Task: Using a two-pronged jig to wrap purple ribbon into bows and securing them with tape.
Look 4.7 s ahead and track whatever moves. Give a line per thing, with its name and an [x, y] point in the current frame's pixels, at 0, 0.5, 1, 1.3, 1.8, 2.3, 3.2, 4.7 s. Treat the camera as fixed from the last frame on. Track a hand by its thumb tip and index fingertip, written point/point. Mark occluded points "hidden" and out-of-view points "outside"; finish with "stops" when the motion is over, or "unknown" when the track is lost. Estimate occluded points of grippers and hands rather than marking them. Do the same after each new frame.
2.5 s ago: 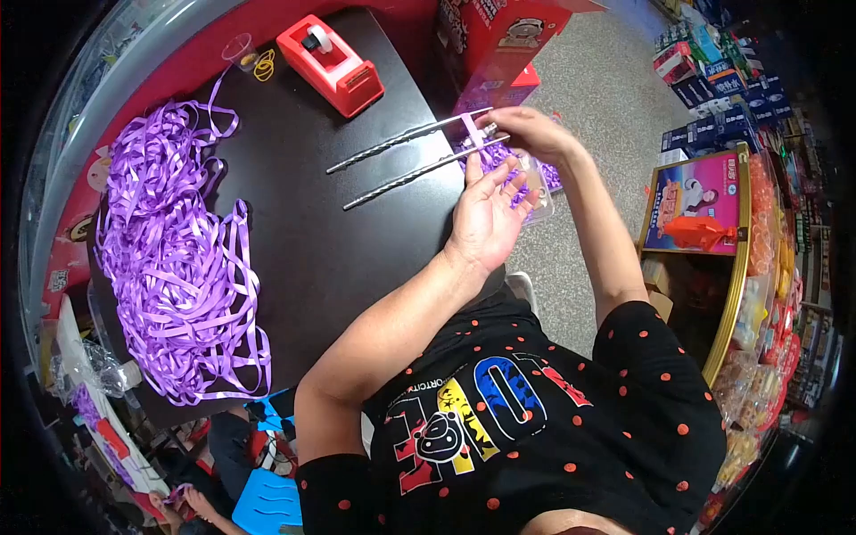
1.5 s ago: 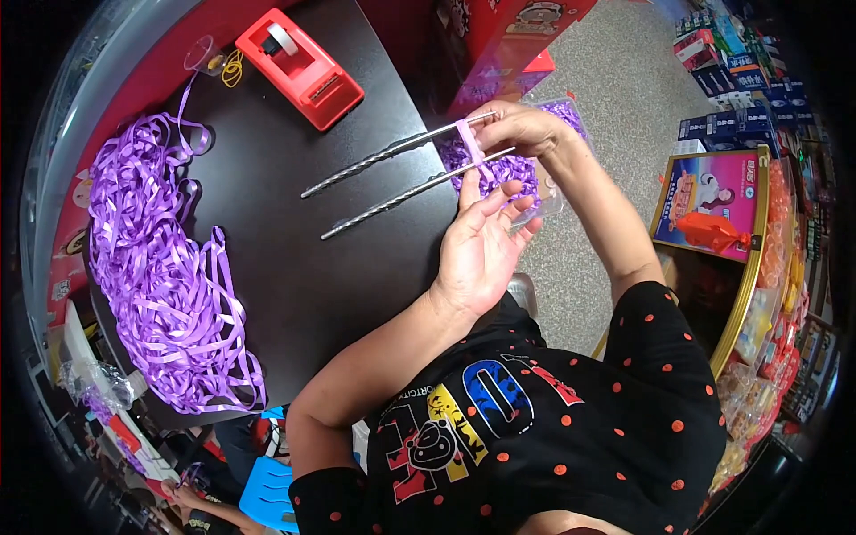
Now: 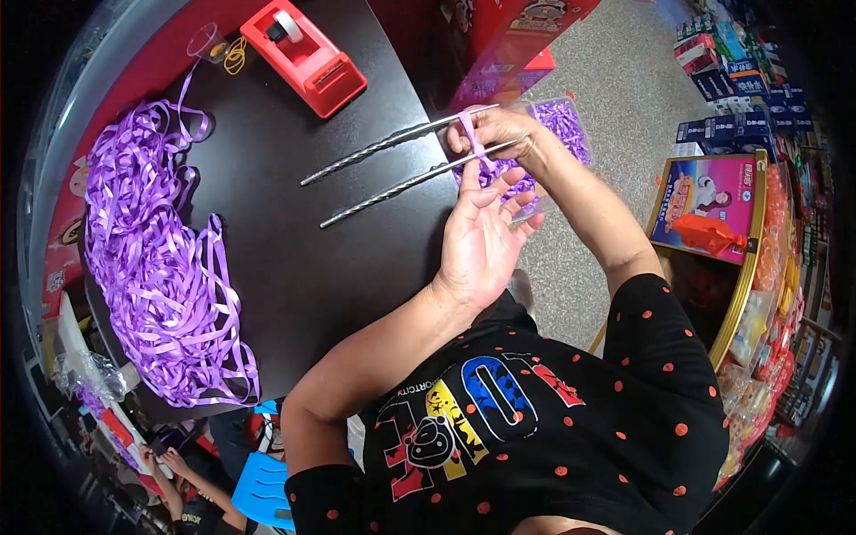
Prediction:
purple ribbon strip: [473, 138] [467, 139] [467, 137] [467, 137] [468, 141] [443, 170] hidden hidden
purple ribbon strip: hidden hidden hidden hidden hidden hidden [283, 247] [467, 114]
left hand: [488, 185]/[491, 152] [495, 186]/[490, 147] [493, 185]/[497, 152] [489, 179]/[495, 151] [477, 152]/[519, 160] [440, 236]/[455, 201] [276, 240]/[274, 225] [463, 104]/[460, 97]
right hand: [458, 139]/[448, 141] [488, 129]/[483, 119] [508, 141]/[480, 135] [524, 130]/[493, 118] [496, 131]/[499, 126] [497, 77]/[493, 68] [516, 113]/[469, 85] [471, 123]/[464, 127]

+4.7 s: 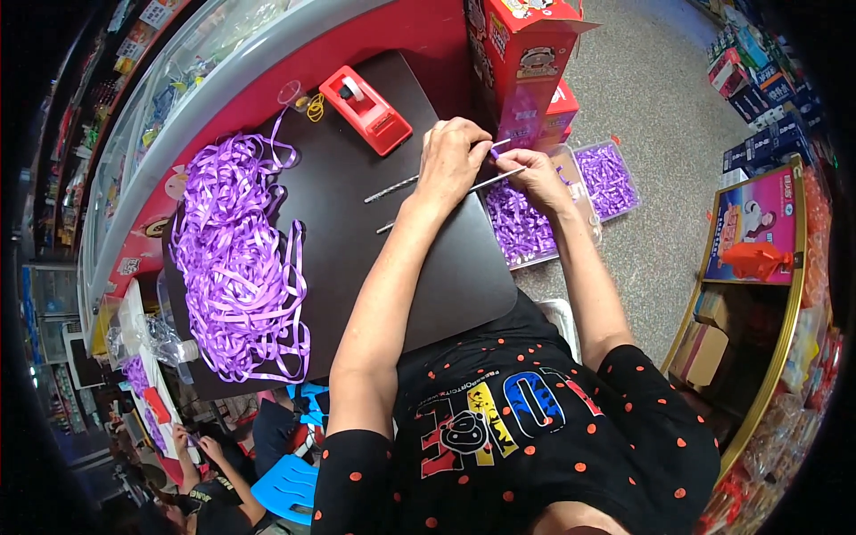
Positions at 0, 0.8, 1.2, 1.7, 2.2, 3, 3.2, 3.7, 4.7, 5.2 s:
purple ribbon strip: [494, 152] [484, 159] [487, 167] [495, 190] [500, 217] [528, 243] [534, 245] [506, 174] [508, 199] [516, 210]
left hand: [487, 144]/[485, 139] [480, 151]/[472, 148] [479, 152]/[471, 149] [478, 152]/[471, 147] [478, 150]/[472, 145] [479, 142]/[474, 140] [480, 141]/[476, 139] [490, 142]/[484, 138] [470, 159]/[477, 146] unknown
right hand: [499, 161]/[495, 165] [486, 163]/[476, 151] [505, 190]/[503, 184] [519, 230]/[520, 225] [528, 282]/[526, 274] [564, 342]/[567, 331] [575, 345]/[578, 327] [673, 165]/[615, 62] [552, 243]/[533, 235] [600, 250]/[570, 221]

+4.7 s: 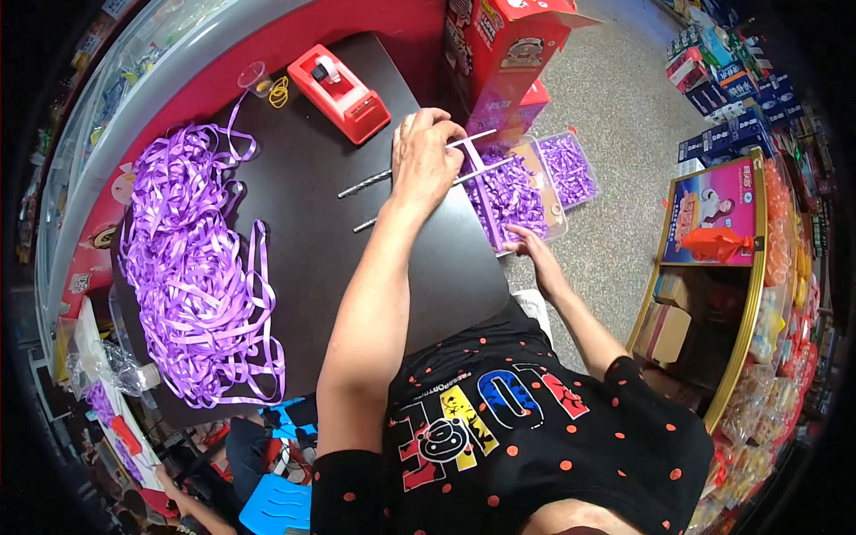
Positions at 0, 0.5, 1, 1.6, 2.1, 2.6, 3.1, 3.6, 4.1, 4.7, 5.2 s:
purple ribbon strip: [487, 191] [512, 203] [466, 122] [474, 161] [483, 161] [480, 156] [481, 157] [488, 152] [483, 154] stops
piece of clear tape: hidden hidden hidden hidden hidden hidden [369, 79] [366, 68] [387, 100] [425, 112] [524, 161]
right hand: [531, 235]/[508, 228] [601, 244]/[564, 214] [506, 51]/[468, 48] [518, 180]/[492, 186] [534, 167]/[508, 181] [519, 151]/[507, 164] [371, 70]/[377, 79] [365, 58]/[373, 63] [389, 97]/[396, 101] [414, 100]/[430, 100] [529, 163]/[524, 181]

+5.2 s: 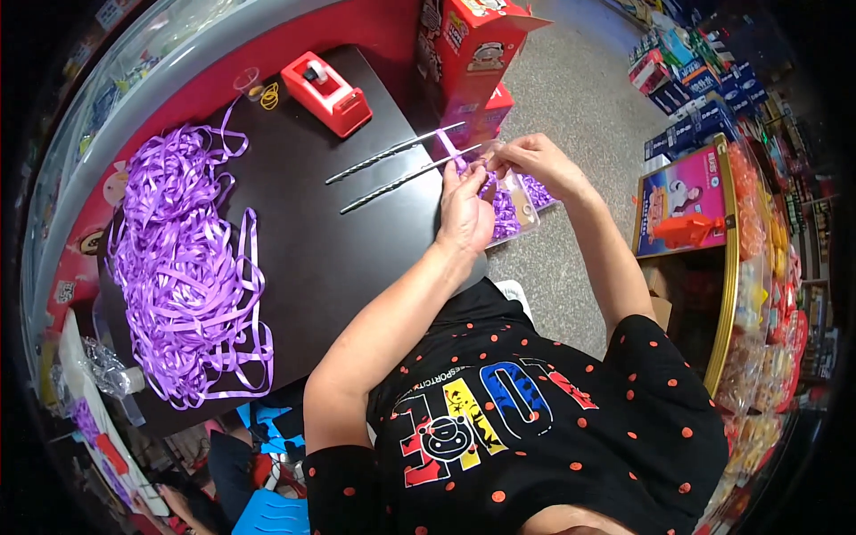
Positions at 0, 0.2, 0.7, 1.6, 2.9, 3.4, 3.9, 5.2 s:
left hand: [478, 165]/[471, 148] [480, 163]/[475, 147] [485, 170]/[472, 151] [496, 179]/[466, 149] [491, 187]/[465, 161] stops
right hand: [495, 150]/[493, 168] [491, 151]/[487, 171] [505, 162]/[493, 163] [452, 141]/[455, 144] [451, 157]/[428, 158] [453, 152]/[446, 158] [459, 147]/[455, 153] [475, 153]/[479, 155]

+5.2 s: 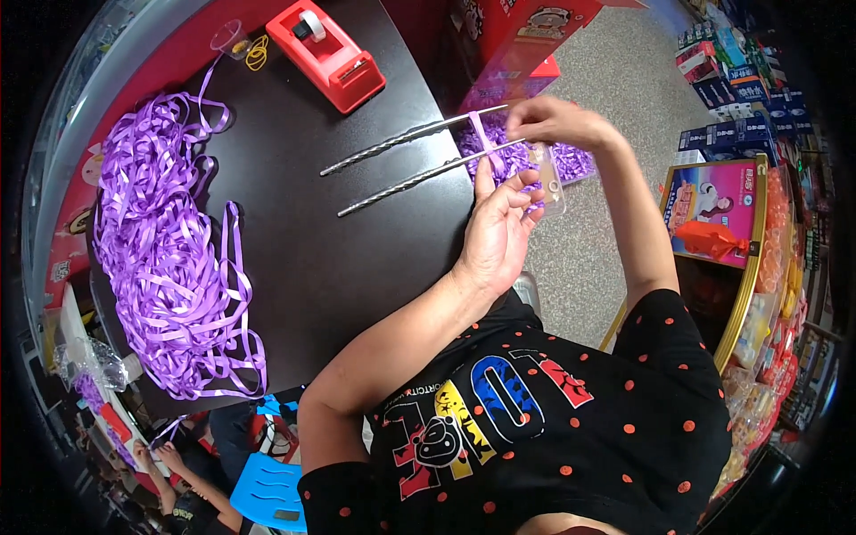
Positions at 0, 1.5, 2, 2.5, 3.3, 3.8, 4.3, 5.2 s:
purple ribbon strip: [484, 139] [474, 130] [495, 119] hidden hidden hidden hidden hidden
purple ribbon strip: hidden hidden hidden [245, 283] [368, 216] [616, 135] [570, 127] [466, 122]
left hand: [522, 195]/[503, 149] [517, 187]/[491, 142] [417, 263]/[405, 209] [284, 294]/[276, 292] [279, 324]/[241, 307] [288, 284]/[273, 269] [559, 77]/[566, 92] [467, 105]/[458, 99]
right hand: [510, 137]/[515, 137] [513, 137]/[488, 129] [485, 107]/[486, 108] [547, 104]/[546, 88] [407, 206]/[407, 204] [626, 104]/[611, 103] [581, 87]/[566, 90] [475, 128]/[461, 134]

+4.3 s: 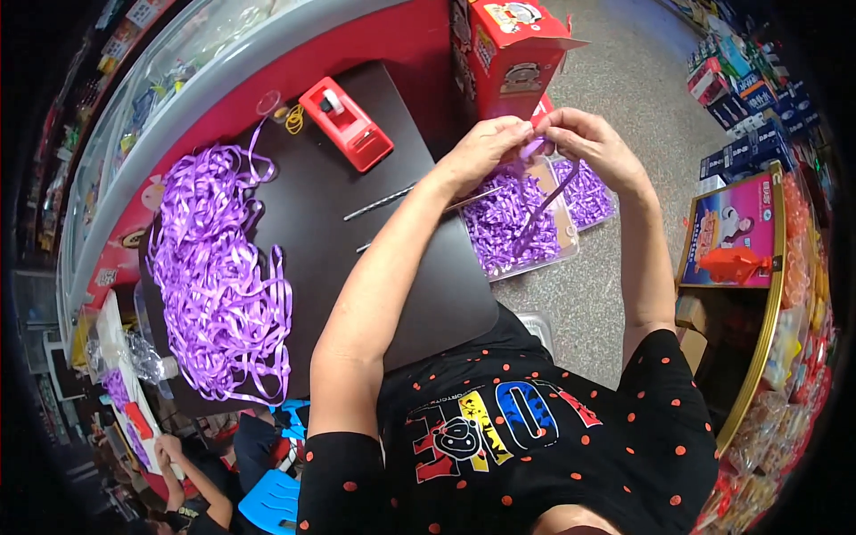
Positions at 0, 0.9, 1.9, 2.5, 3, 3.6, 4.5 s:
purple ribbon strip: [546, 167] [466, 173] [467, 182] [472, 196] [462, 194] [473, 206] [489, 230]
left hand: [530, 125]/[541, 137] [463, 158]/[457, 154] [463, 166]/[459, 162] [461, 167]/[455, 164] unknown
right hand: [549, 130]/[540, 135] [474, 178]/[465, 184] [467, 176]/[461, 165] [490, 227]/[492, 224] [499, 221]/[493, 217] [488, 242]/[492, 244] [516, 299]/[516, 292]

